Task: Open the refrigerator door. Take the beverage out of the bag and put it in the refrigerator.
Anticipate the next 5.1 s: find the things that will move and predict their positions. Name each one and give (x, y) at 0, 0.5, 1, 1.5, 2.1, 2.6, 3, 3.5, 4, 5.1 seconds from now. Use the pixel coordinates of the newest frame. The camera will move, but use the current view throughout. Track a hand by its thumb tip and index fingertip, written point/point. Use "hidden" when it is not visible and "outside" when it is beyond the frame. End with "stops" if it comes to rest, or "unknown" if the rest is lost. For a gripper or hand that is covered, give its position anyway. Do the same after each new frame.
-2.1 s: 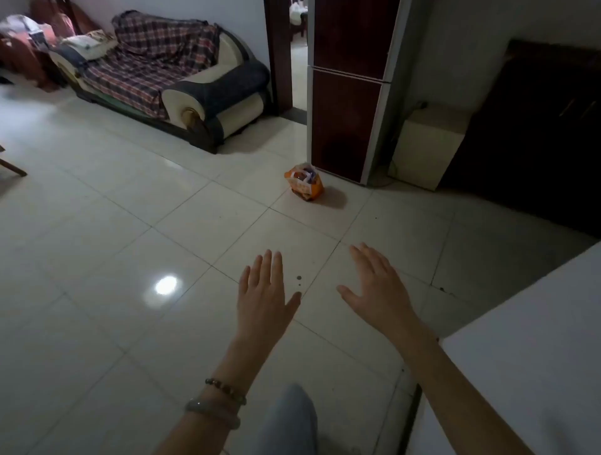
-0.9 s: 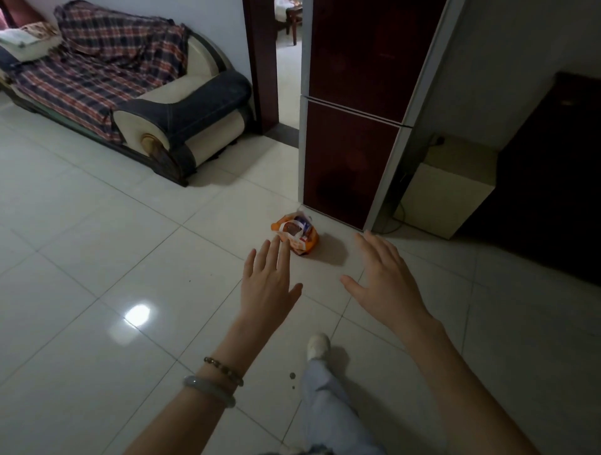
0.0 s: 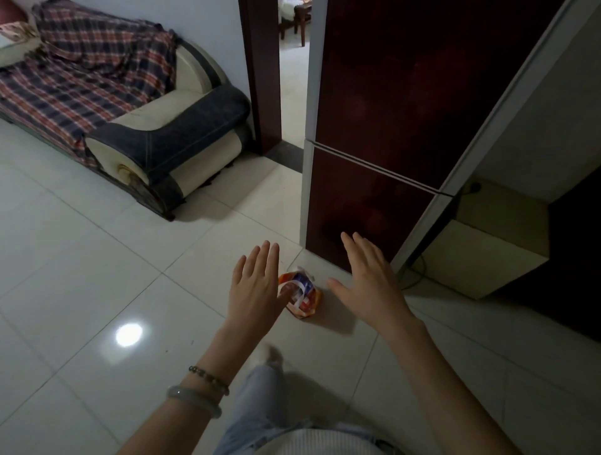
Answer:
dark red upper refrigerator door: (418, 80) (418, 80) (418, 80) (418, 80) outside outside outside outside outside (592, 40)
left hand: (298, 281)/(274, 236) (274, 166)/(265, 129) (277, 137)/(271, 104) (306, 66)/(299, 29) outside (331, 12)/outside (312, 33)/outside (295, 79)/(283, 11) (316, 137)/(313, 69) (394, 200)/(424, 160)
right hand: (324, 276)/(344, 226) (288, 159)/(311, 129) (285, 134)/(310, 106) (321, 59)/(342, 21) (341, 18)/outside (340, 22)/outside (326, 33)/outside (300, 70)/(320, 12) (318, 132)/(349, 64) (419, 196)/(487, 131)

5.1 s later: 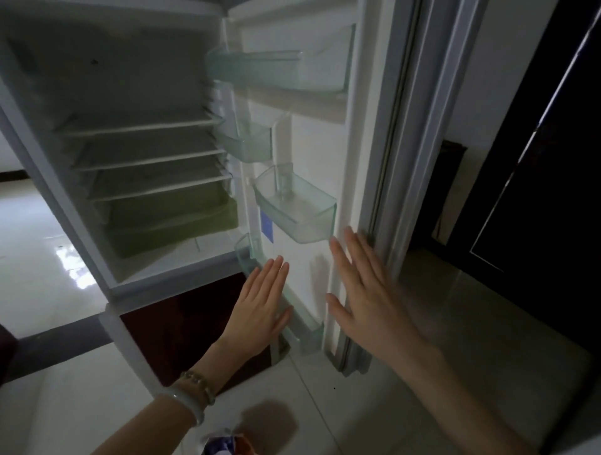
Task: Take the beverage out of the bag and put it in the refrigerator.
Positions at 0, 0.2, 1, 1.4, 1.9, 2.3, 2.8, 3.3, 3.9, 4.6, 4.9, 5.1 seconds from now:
dark red upper refrigerator door: (310, 164) (314, 154) (325, 147) (338, 143) (338, 142) (339, 142) (338, 144) (338, 144) (338, 144) hidden hidden hidden
left hand: (292, 305)/(284, 265) (293, 281)/(289, 250) (310, 276)/(311, 256) (322, 274)/(310, 278) (328, 275)/(319, 269) (324, 281)/(320, 264) (305, 267)/(301, 252) (218, 308)/(203, 285) (183, 418)/(156, 407) outside outside/(214, 452) (233, 446)/(225, 435)
right hand: (326, 293)/(333, 236) (300, 260)/(305, 212) (381, 212)/(377, 190) (404, 202)/(399, 175) (404, 195)/(400, 167) (401, 196)/(401, 167) (338, 216)/(338, 190) (240, 296)/(234, 266) (213, 379)/(202, 356) (228, 439)/(217, 422) (236, 435)/(227, 416) (238, 434)/(229, 415)

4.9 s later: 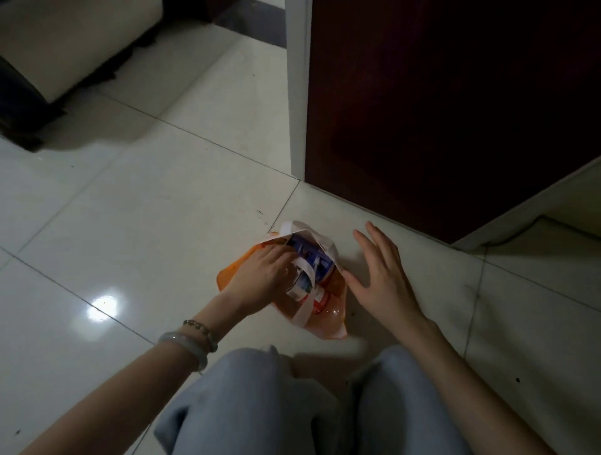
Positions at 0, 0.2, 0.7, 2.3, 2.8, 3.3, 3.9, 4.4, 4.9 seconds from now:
blue Pepsi can: (311, 255) (311, 255) (315, 265) (202, 268) (201, 265) (202, 249) outside hidden hidden
red-capped water bottle: (310, 294) (310, 294) (310, 294) (313, 270) (311, 268) (282, 273) (387, 135) hidden hidden
left hand: (293, 277)/(298, 254) (326, 277)/(327, 251) (305, 282)/(329, 247) (217, 294)/(190, 249) (215, 290)/(189, 245) (220, 273)/(191, 226) (226, 88)/outside unknown
right hand: (344, 272)/(355, 230) (347, 274)/(359, 233) (348, 287)/(355, 247) (267, 286)/(293, 258) (269, 283)/(298, 257) (262, 293)/(294, 256) (324, 203)/(410, 125) unknown

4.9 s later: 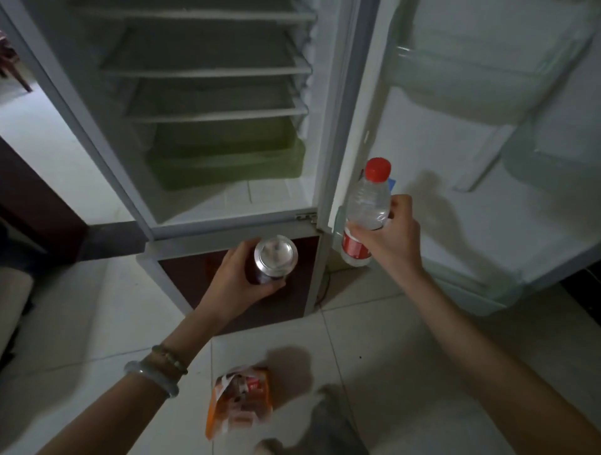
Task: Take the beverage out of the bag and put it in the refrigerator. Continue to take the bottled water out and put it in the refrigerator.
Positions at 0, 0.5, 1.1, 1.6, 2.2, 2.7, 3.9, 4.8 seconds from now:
blue Pepsi can: (273, 260) (291, 241) (328, 231) (358, 226) (546, 153) outside outside hidden
red-capped water bottle: (366, 214) (363, 196) (364, 205) (373, 204) stops
left hand: (284, 285)/(267, 243) (300, 261)/(282, 226) (337, 249)/(319, 219) (367, 251)/(357, 210) (548, 197)/(542, 120) outside (576, 184)/(563, 113) (269, 381)/(233, 346)
right hand: (347, 225)/(380, 206) (347, 205)/(370, 191) (349, 216)/(372, 199) (385, 229)/(410, 198) (499, 274)/(535, 229) (563, 271)/(600, 225) (549, 279)/(572, 231) (296, 360)/(279, 314)

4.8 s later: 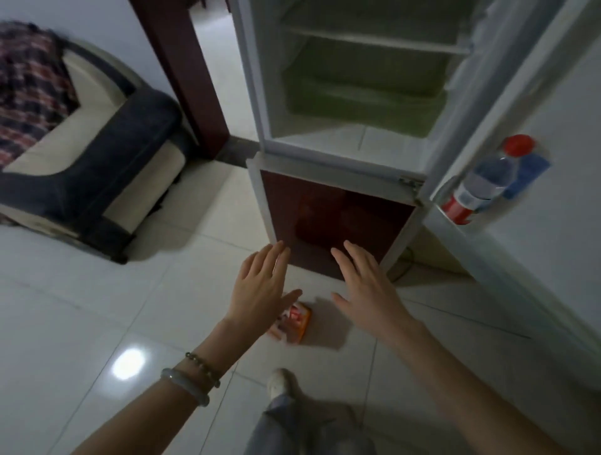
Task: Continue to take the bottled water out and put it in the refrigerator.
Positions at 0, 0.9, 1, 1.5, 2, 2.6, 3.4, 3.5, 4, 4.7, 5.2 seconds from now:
red-capped water bottle: hidden (283, 313) (283, 313) (275, 311) (278, 308) (260, 321) (236, 339) (240, 340) (243, 342) (236, 321) (246, 282)
white-capped water bottle: hidden hidden hidden hidden hidden hidden (273, 324) (272, 325) (272, 326) (265, 311) (289, 281)
left hand: (298, 297)/(282, 252) (261, 324)/(250, 308) (259, 323)/(249, 309) (262, 331)/(252, 319) (259, 337)/(249, 328) (263, 338)/(249, 326) (251, 344)/(234, 336) (254, 347)/(236, 338) (256, 348)/(238, 339) (249, 333)/(229, 320) (264, 301)/(239, 275)
right hand: (328, 292)/(332, 244) (290, 311)/(284, 294) (290, 313)/(282, 298) (277, 315)/(275, 306) (281, 313)/(281, 300) (259, 331)/(260, 312) (271, 322)/(275, 324) (262, 322)/(268, 322) (262, 331)/(265, 321) (264, 316)/(271, 299) (282, 291)/(295, 263)

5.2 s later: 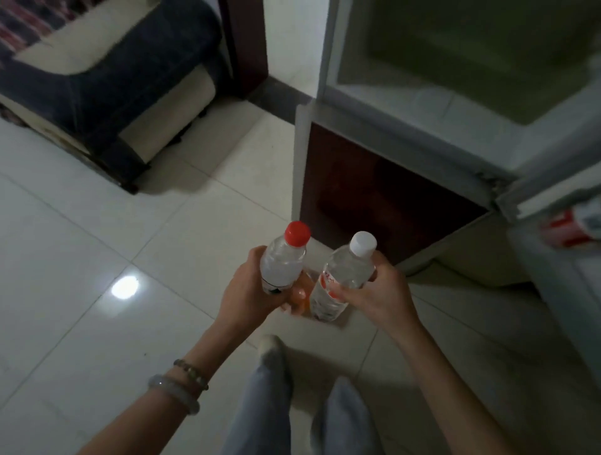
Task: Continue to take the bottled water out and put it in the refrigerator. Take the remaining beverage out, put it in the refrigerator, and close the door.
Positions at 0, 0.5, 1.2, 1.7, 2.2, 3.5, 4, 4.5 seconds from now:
red-capped water bottle: (284, 263) (580, 280) outside outside outside outside hidden hidden
white-capped water bottle: (342, 278) outside outside outside outside outside hidden hidden
left hand: (299, 288)/(274, 250) (533, 321)/(529, 242) outside outside outside (347, 366)/(328, 311) (282, 318)/(273, 284) (267, 296)/(262, 276)
right hand: (327, 285)/(346, 253) outside outside outside outside (380, 382)/(387, 315) (303, 302)/(302, 270) (296, 295)/(293, 279)

